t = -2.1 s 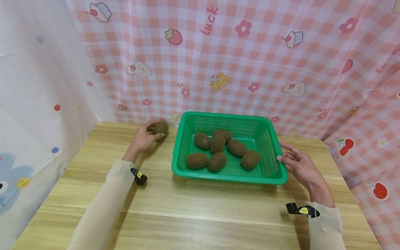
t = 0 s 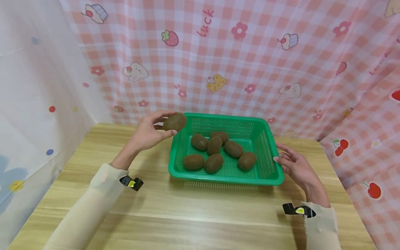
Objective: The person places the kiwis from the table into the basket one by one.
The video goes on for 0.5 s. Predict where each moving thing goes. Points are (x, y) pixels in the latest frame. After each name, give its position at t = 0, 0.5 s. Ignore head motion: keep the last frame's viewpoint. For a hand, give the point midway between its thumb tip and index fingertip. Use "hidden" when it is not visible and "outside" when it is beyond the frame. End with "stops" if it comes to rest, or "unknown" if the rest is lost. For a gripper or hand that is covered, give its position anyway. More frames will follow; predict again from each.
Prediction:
brown kiwi: (175, 123) (186, 127)
left hand: (177, 122) (189, 127)

